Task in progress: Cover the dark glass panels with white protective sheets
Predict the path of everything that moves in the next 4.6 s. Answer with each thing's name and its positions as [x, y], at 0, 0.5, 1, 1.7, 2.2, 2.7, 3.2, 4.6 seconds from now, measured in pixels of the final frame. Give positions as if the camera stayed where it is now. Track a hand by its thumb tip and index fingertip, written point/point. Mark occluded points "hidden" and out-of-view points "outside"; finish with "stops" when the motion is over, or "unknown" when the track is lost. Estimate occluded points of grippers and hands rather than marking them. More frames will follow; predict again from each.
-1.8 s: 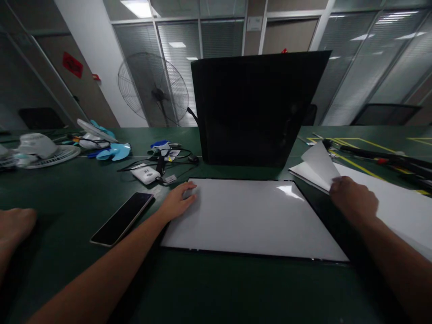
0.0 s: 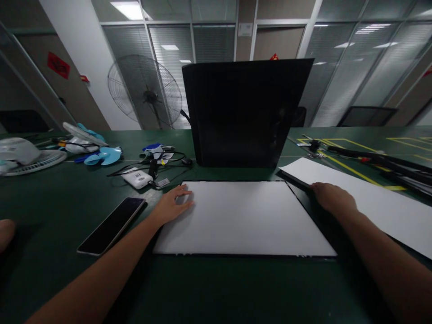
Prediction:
opaque white sheet: [365, 195] [357, 204] [248, 212] [242, 219] [242, 219] [242, 219] [242, 219] [239, 216]
translucent white sheet: hidden hidden [323, 191] [367, 197] [367, 202] [256, 217] [237, 216] [231, 217]
left hand: [193, 203]/[192, 193] [192, 203]/[191, 194] [186, 193]/[187, 188] [191, 202]/[192, 193] [193, 205]/[192, 194] [184, 192]/[189, 191] [183, 204]/[188, 188] [186, 201]/[189, 197]
right hand: [309, 190]/[316, 190] [311, 176]/[318, 176] [233, 246]/[223, 238] [311, 187]/[319, 180] [322, 179]/[327, 180] [237, 235]/[231, 225] [253, 206]/[255, 188] [234, 257]/[225, 247]

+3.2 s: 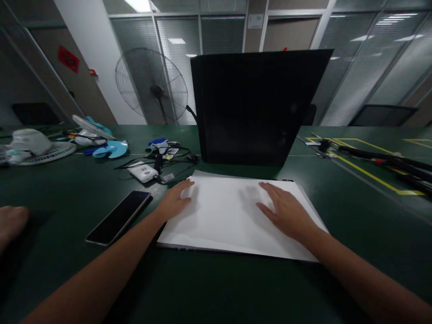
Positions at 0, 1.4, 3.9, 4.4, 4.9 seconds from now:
left hand: [188, 199]/[193, 184] [191, 197]/[194, 193] [193, 192]/[192, 179] stops
right hand: [260, 204]/[262, 186] [241, 256]/[230, 245] unknown

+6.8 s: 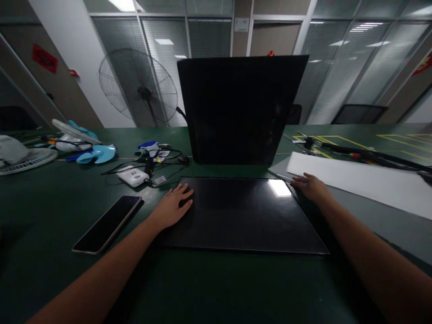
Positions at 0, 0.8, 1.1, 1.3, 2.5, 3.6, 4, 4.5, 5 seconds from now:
glossy gray film sheet: [371, 221] [251, 218] [229, 220] [271, 259] stops
translucent white sheet: [358, 180] [358, 180] [358, 180] [358, 180] [256, 207] [242, 213] [242, 213] [242, 213] hidden
opaque white sheet: hidden hidden hidden hidden [326, 176] [363, 181] [363, 189] [285, 207] [236, 215]
left hand: [191, 201]/[193, 191] [191, 202]/[188, 187] [182, 207]/[191, 190] [188, 205]/[192, 194] [190, 204]/[193, 192] [189, 201]/[195, 192] [185, 202]/[194, 194] [184, 189]/[189, 188] [189, 202]/[191, 189]
right hand: [293, 182]/[298, 178] [215, 248]/[207, 240] [242, 206]/[234, 196] [297, 179]/[299, 170] [232, 231]/[228, 223] [318, 186]/[325, 181] [324, 177]/[328, 178] [241, 211]/[242, 212] [245, 201]/[240, 194]

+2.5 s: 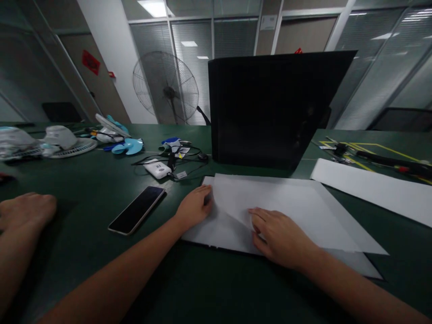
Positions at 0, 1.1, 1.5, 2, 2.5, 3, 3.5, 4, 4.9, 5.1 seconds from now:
translucent white sheet: [283, 213] [263, 217] [263, 217] [263, 217] hidden hidden hidden hidden hidden hidden
opaque white sheet: [378, 189] [419, 200] [419, 209] [320, 217] [261, 218] [264, 219] stops
translucent white sheet: hidden hidden hidden [401, 192] [401, 192] [410, 204] [406, 222] [270, 220] [267, 218] [258, 218]
left hand: [212, 201]/[215, 190] [210, 198]/[216, 190] [206, 199]/[215, 191] [208, 186]/[211, 185] [210, 198]/[213, 187] [210, 200]/[217, 190] [214, 199]/[214, 190] [209, 193]/[209, 181] [212, 200]/[216, 190] [210, 200]/[216, 192]
right hand: [256, 234]/[251, 225] [354, 199]/[363, 194] [363, 189]/[368, 191] [266, 214]/[267, 216] [271, 204]/[264, 197] [343, 194]/[357, 192] [338, 181]/[341, 180] [241, 258]/[235, 239] [256, 269]/[240, 240] [280, 206]/[275, 192]

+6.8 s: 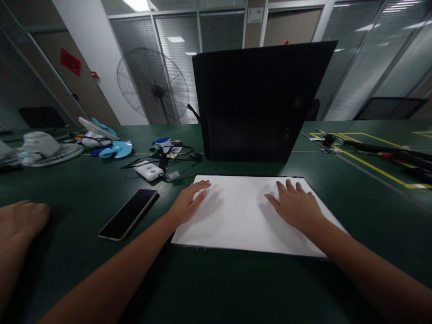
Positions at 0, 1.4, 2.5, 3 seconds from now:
opaque white sheet: [250, 212] [248, 212] [260, 208] [267, 190]
translucent white sheet: [250, 212] [248, 212] [259, 208] [267, 190]
left hand: [206, 191]/[211, 187] [198, 188]/[199, 191] [197, 188]/[201, 184] [195, 193]/[198, 182]
right hand: [268, 194]/[278, 185] [276, 190]/[292, 184] [248, 249]/[245, 244] [279, 226]/[267, 217]

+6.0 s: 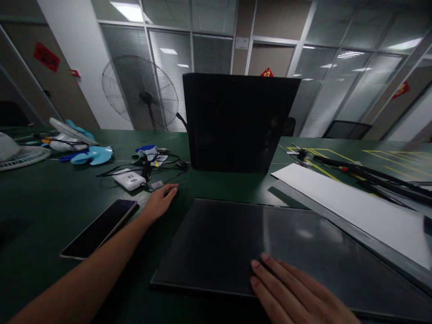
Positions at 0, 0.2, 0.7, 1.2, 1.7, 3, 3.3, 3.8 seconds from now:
dark glass panel: hidden [244, 240] [164, 234] stops
glossy gray film sheet: [351, 231] [351, 231] [328, 227] [297, 224] [254, 235] [236, 228] stops
translucent white sheet: [354, 207] [354, 207] [354, 207] [354, 207] [354, 207] hidden [334, 199] [258, 216]
left hand: [177, 188]/[178, 187] [177, 188]/[181, 190] [181, 201]/[185, 194] [183, 197]/[185, 193] [188, 205]/[183, 190] [183, 204]/[188, 196] [181, 203]/[186, 195] [180, 193]/[183, 192]

